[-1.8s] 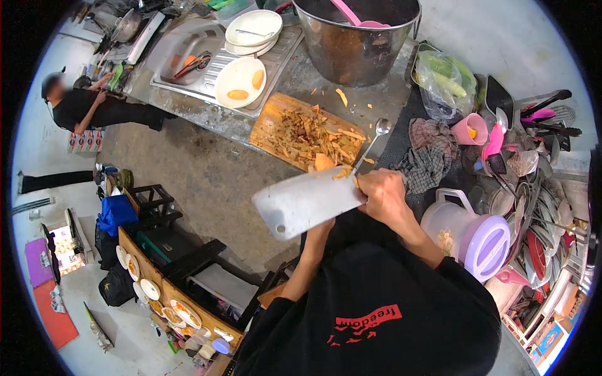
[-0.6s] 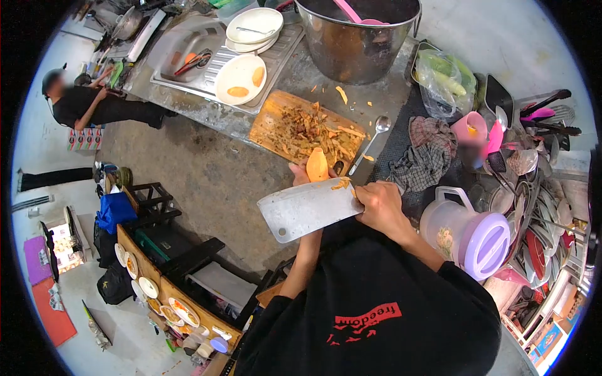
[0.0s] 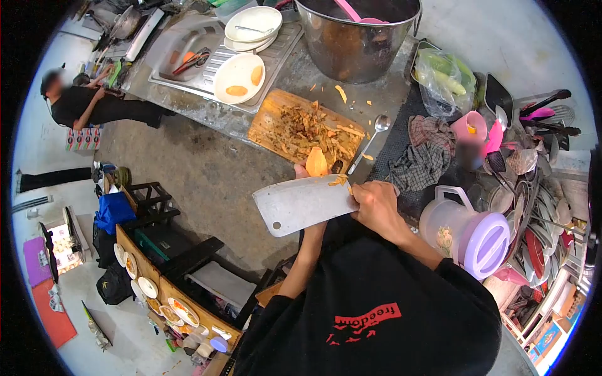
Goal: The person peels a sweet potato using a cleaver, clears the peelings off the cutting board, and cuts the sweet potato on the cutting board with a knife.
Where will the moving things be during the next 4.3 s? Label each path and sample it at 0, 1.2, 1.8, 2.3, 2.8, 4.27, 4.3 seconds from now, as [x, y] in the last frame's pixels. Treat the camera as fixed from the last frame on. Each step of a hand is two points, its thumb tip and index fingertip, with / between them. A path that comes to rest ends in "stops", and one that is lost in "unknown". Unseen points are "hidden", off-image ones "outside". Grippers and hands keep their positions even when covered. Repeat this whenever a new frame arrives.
steel cleaver: [310, 202] [313, 214] [335, 164] [335, 164] [336, 161] stops
peeled sweet potato: [317, 164] [312, 168] [319, 182] [321, 183] [324, 186] stops
left hand: [298, 169]/[318, 164] [288, 165]/[317, 168] [304, 159]/[325, 163] [304, 161]/[326, 174] [308, 163]/[329, 180] [311, 163]/[331, 174] [311, 163]/[330, 174]
right hand: [355, 207]/[359, 199] [357, 213]/[360, 206] [352, 200]/[361, 194] [352, 201]/[359, 193] [354, 202]/[355, 195] [354, 202]/[381, 202] [355, 202]/[382, 201]

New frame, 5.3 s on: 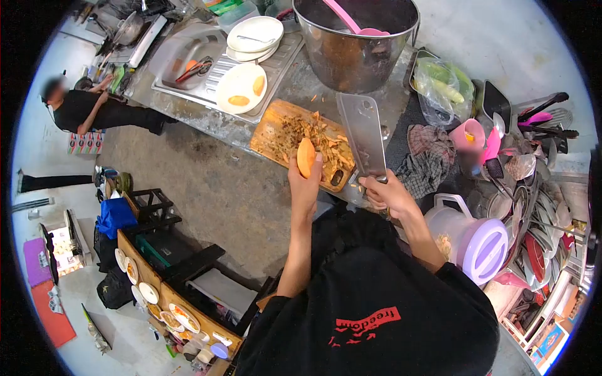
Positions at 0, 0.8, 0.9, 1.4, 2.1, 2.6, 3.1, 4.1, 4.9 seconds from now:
steel cleaver: [365, 138] [329, 179] [329, 178] [331, 174] [325, 181] [323, 186] [319, 195] [321, 193] [325, 188]
peeled sweet potato: [306, 157] [320, 156] [320, 157] [321, 193] [325, 174] [327, 160] [329, 163] [332, 163] hidden
left hand: [320, 157]/[312, 152] [314, 174]/[315, 161] [312, 174]/[313, 162] [314, 177]/[312, 162] [313, 181]/[318, 170] [319, 184]/[320, 171] [326, 181]/[326, 165] [331, 184]/[328, 168] [318, 184]/[321, 176]
right hand: [361, 179]/[369, 182] [361, 196]/[370, 197] [362, 197]/[370, 198] [368, 190]/[371, 190] [366, 194]/[370, 193] [365, 198]/[370, 197] [361, 199]/[366, 198] [365, 198]/[369, 196] [368, 194]/[371, 191]

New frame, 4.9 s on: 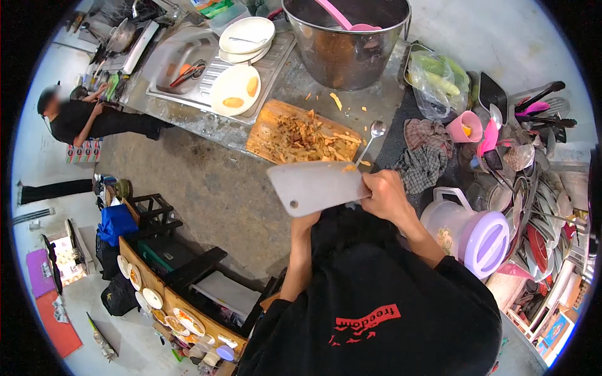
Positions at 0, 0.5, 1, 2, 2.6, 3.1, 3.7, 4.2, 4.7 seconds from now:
steel cleaver: [322, 186] [318, 184] [319, 190] [319, 190] [324, 187] [329, 171] [314, 219] [314, 200] [312, 193]
left hand: [315, 183]/[318, 174] [323, 188]/[320, 173] [329, 181]/[322, 165] [336, 184]/[332, 168] [335, 183]/[328, 166] [335, 180]/[330, 166] [305, 165]/[320, 158] [303, 168]/[318, 161] [305, 173]/[315, 163]
right hand: [365, 191]/[369, 187] [362, 191]/[365, 188] [363, 194]/[367, 191] [364, 195]/[367, 189] [368, 191]/[372, 186] [370, 185]/[373, 181] [358, 213]/[360, 205] [361, 202]/[363, 199] [355, 200]/[360, 197]

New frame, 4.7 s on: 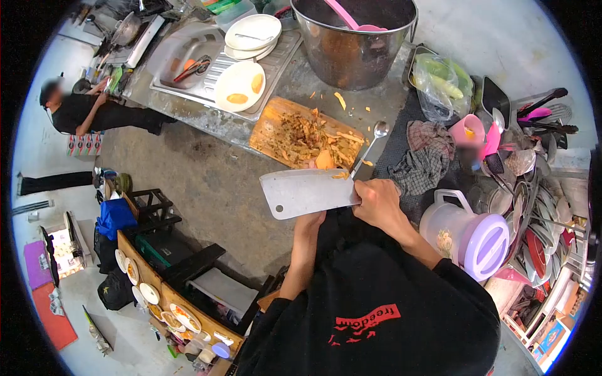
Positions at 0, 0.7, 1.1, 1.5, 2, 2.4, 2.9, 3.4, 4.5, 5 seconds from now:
steel cleaver: [314, 191] [322, 189] [323, 180] [361, 137] [354, 144] [354, 143] [351, 134] [347, 164] [362, 163] [365, 147]
peeled sweet potato: [325, 161] [320, 157] [308, 154] [299, 174] [286, 179] [287, 172] [246, 162] [248, 145] [247, 125] [248, 122]
left hand: [308, 170]/[318, 161] [306, 168]/[321, 160] [295, 166]/[313, 156] [279, 164]/[303, 154] [269, 165]/[293, 163] [269, 157]/[299, 155] [235, 153]/[251, 152] [256, 138]/[258, 140] [253, 132]/[254, 122] [254, 127]/[252, 120]
right hand: [357, 199]/[362, 195] [366, 193]/[372, 188] [365, 192]/[372, 190] [373, 169]/[379, 172] [368, 172]/[378, 169] [370, 174]/[378, 167] [357, 166]/[364, 166] [341, 188]/[342, 201] [348, 185]/[346, 198] [351, 168]/[352, 174]

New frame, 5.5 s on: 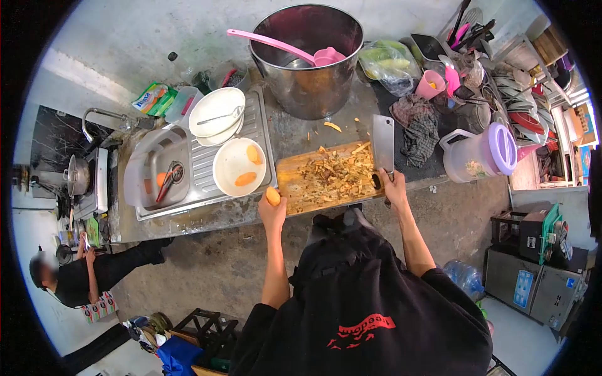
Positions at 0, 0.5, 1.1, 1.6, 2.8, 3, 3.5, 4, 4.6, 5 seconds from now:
steel cleaver: [384, 146] [378, 152] [357, 157] [276, 235] [226, 196] [242, 207] [222, 229] stops
peeled sweet potato: [273, 196] [277, 209] [291, 275] [305, 319] [247, 254] [239, 247] [222, 243] [217, 245] [213, 248] [210, 253]
wooden cutting board: [329, 178] [329, 184] [322, 220] [294, 278] [239, 236] [234, 235] [222, 236] [217, 238] [213, 241] [210, 245]
left hand: [283, 197]/[276, 192] [287, 210]/[282, 207] [298, 270]/[289, 264] [304, 311]/[300, 310] [245, 246]/[244, 250] [237, 240]/[235, 244] [223, 237]/[221, 241] [217, 240]/[215, 243] [213, 242]/[211, 245] [210, 247]/[208, 249]
right hand: [380, 169]/[382, 178] [377, 180]/[378, 177] [367, 187]/[368, 187] [299, 247]/[299, 243] [241, 204]/[243, 198] [254, 213]/[259, 209] [232, 230]/[236, 227] [224, 227]/[228, 224] stops

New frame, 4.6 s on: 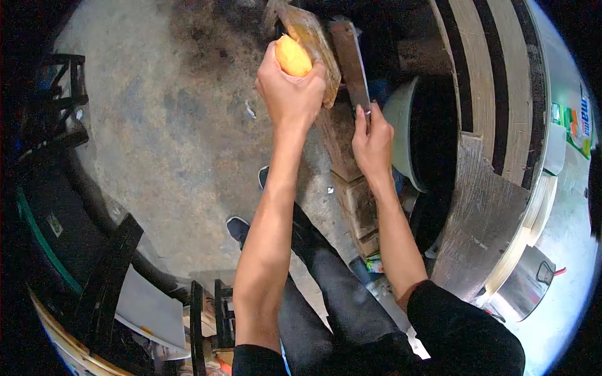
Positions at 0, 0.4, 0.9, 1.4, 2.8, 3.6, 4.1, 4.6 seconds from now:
steel cleaver: [351, 66] [344, 61] [359, 66] [376, 63] [421, 371] [452, 339] [440, 330] [422, 348]
peeled sweet potato: [293, 56] [284, 58] [281, 55] [248, 64] outside [460, 336] [447, 330] [447, 332]
wooden cutting board: [311, 51] [307, 49] [308, 36] [294, 47] outside [455, 334] stops
left hand: [317, 59]/[300, 48] [313, 59]/[295, 48] [309, 54]/[289, 35] [285, 60]/[260, 37] outside [452, 337]/[466, 326] [439, 334]/[456, 324] [439, 336]/[455, 326]
right hand: [359, 108]/[360, 113] [359, 98]/[360, 103] [358, 105]/[356, 116] [374, 101]/[374, 112] outside [435, 351]/[432, 347] [417, 346]/[417, 346] [402, 364]/[397, 364]

